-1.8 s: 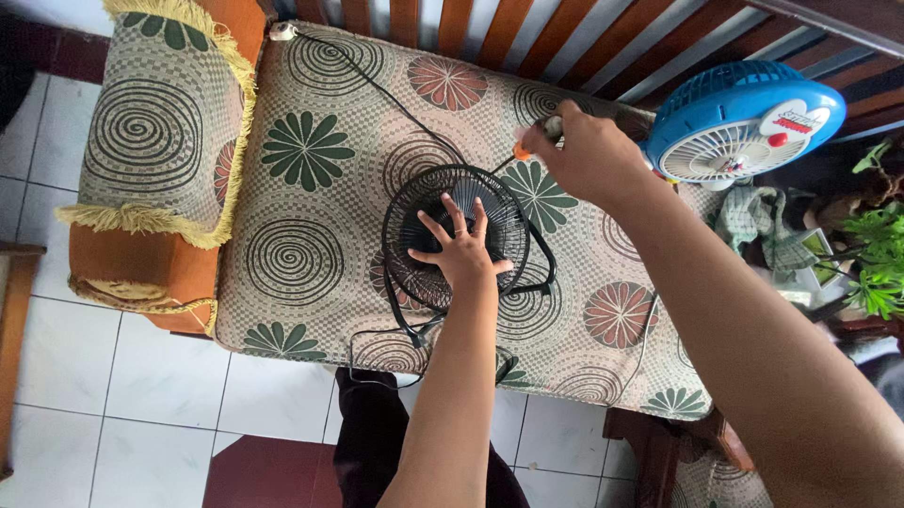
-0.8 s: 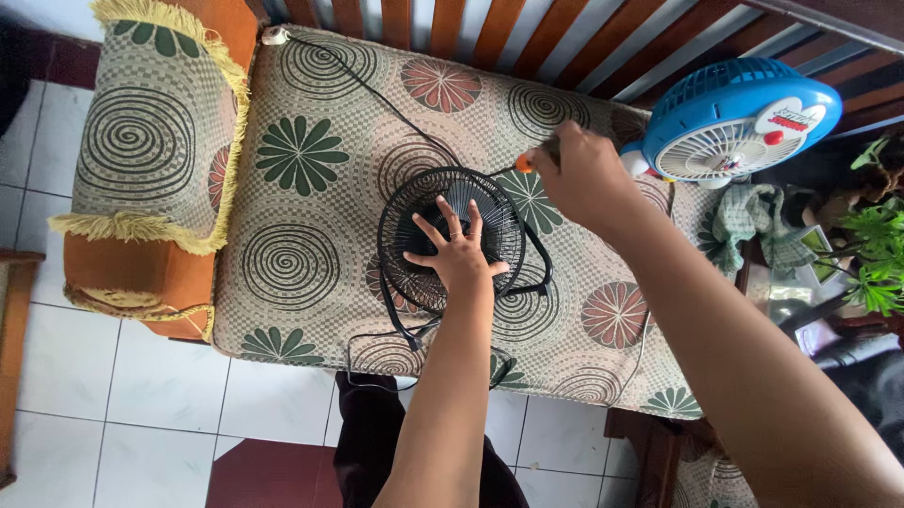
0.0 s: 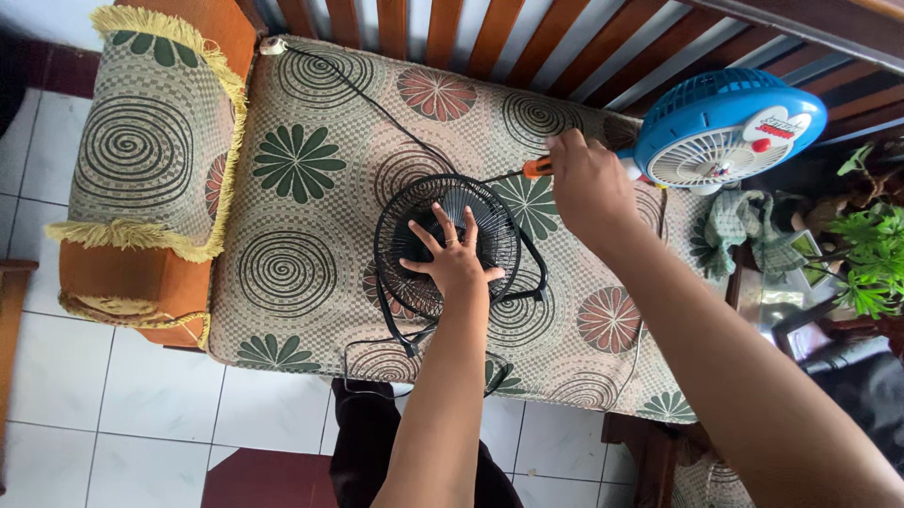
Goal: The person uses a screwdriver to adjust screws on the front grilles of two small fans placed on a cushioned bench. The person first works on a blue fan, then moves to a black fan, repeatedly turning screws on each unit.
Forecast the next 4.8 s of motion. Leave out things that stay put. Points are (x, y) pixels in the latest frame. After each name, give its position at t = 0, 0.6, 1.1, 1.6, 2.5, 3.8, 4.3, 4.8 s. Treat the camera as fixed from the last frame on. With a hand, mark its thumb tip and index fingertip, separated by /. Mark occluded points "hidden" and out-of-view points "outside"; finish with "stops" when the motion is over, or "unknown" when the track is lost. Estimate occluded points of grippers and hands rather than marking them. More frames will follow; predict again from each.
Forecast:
right hand: (543, 147)/(553, 145) (541, 149)/(540, 135) (539, 164)/(529, 134) (540, 156)/(577, 155) (528, 149)/(553, 111) (533, 168)/(542, 147) (533, 175)/(545, 151) (541, 165)/(561, 136)

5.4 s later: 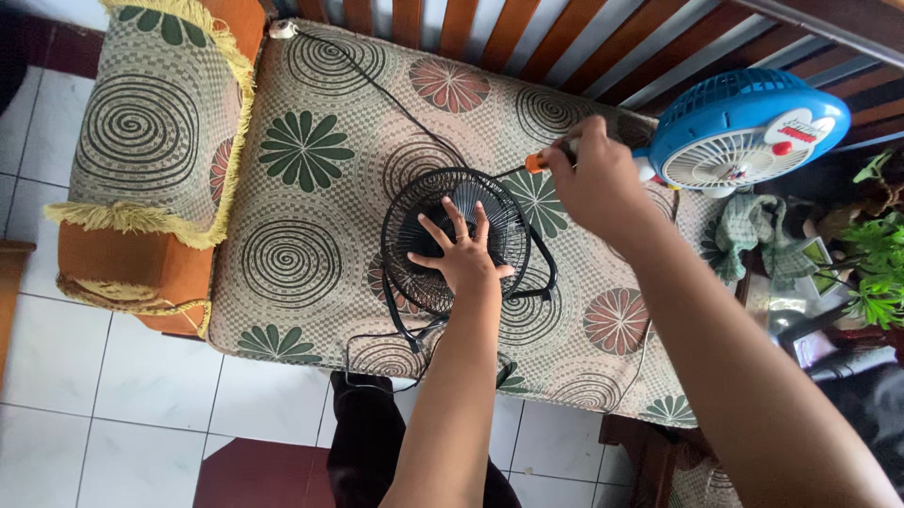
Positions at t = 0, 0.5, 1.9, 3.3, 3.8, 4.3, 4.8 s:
right hand: (546, 157)/(567, 141) (561, 160)/(568, 129) (568, 170)/(568, 132) (550, 156)/(557, 126) (554, 149)/(553, 117) (555, 165)/(553, 136) (560, 164)/(551, 139)

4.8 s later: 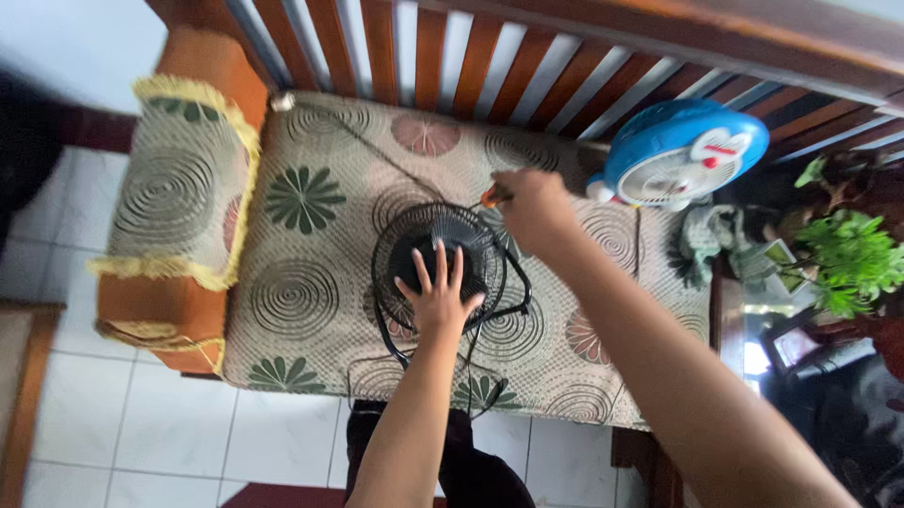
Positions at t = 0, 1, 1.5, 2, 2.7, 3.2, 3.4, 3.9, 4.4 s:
left hand: (484, 300)/(459, 248) (470, 314)/(453, 253) stops
right hand: (501, 200)/(493, 181) (492, 202)/(502, 188) (508, 197)/(496, 176) (496, 197)/(509, 169) (500, 184)/(504, 174) (482, 197)/(485, 177) (483, 188)/(486, 157) (475, 192)/(495, 166) (486, 193)/(495, 167)

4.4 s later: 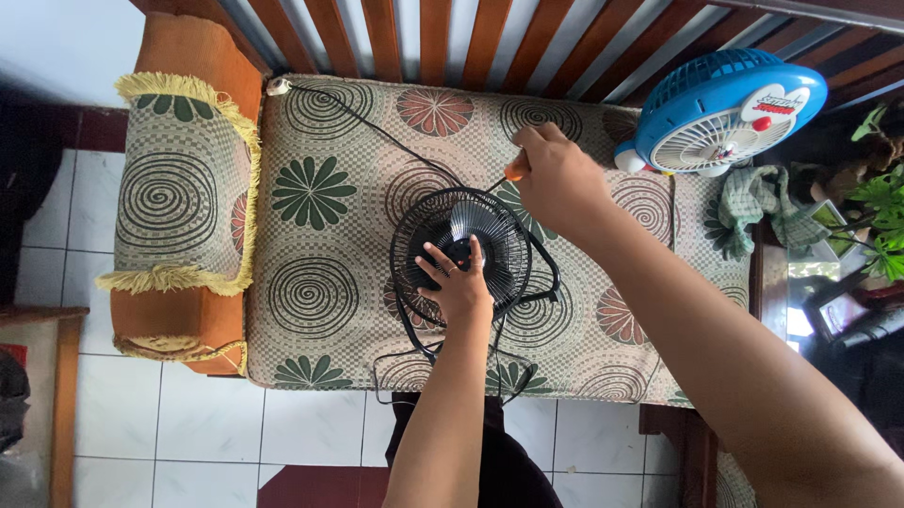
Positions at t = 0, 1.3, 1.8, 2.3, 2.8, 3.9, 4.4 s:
right hand: (515, 171)/(523, 140) (540, 161)/(519, 143) (522, 166)/(529, 140) (526, 171)/(545, 149) (512, 173)/(507, 157) (528, 172)/(518, 141) (506, 194)/(503, 120)

